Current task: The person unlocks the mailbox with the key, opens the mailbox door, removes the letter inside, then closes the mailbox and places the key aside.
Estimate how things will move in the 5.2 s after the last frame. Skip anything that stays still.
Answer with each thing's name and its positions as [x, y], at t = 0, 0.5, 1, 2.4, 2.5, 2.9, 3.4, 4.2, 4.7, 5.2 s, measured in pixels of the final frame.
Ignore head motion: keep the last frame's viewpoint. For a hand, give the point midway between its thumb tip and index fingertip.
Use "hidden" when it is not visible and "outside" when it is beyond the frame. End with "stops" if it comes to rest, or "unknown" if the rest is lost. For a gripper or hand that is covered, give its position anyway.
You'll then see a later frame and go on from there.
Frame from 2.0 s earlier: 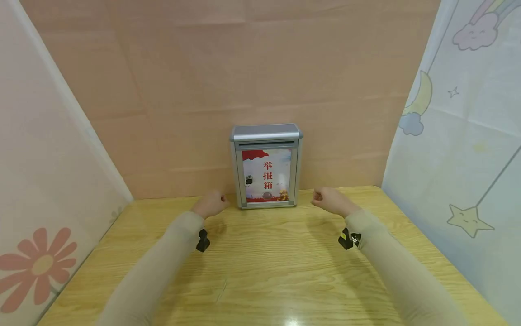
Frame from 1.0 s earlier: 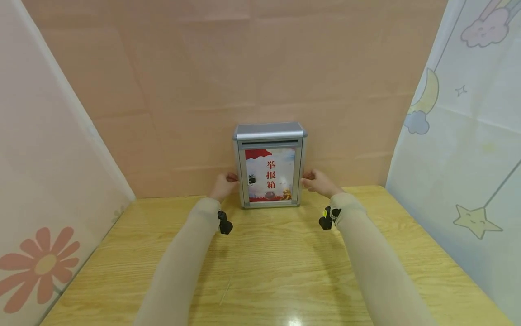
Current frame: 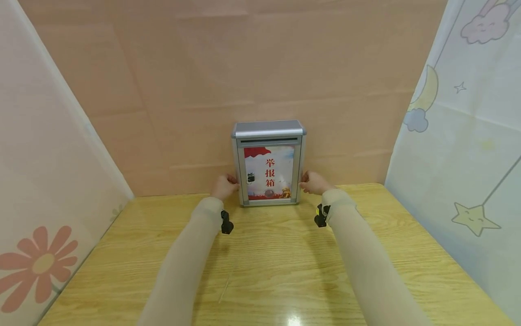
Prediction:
right hand: [306, 185] [306, 185] [283, 195] [256, 179] [256, 178] [254, 179] [255, 180] [255, 178] [254, 179] [256, 174]

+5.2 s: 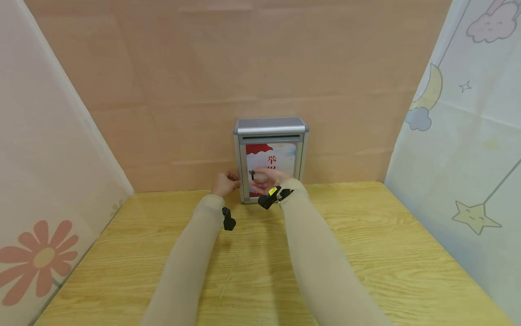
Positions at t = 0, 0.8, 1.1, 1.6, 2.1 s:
small black-headed keys: [252, 175] [252, 176] [252, 176] [253, 178] [260, 186]
right hand: [257, 171] [254, 174] [254, 175] [256, 179] [266, 190]

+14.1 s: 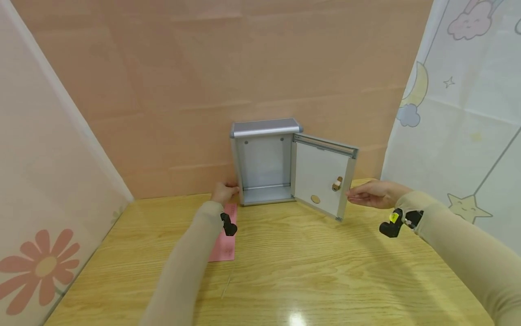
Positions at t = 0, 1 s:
mailbox door with red Chinese lettering: [322, 177] [304, 181]
right hand: [354, 194] [322, 205]

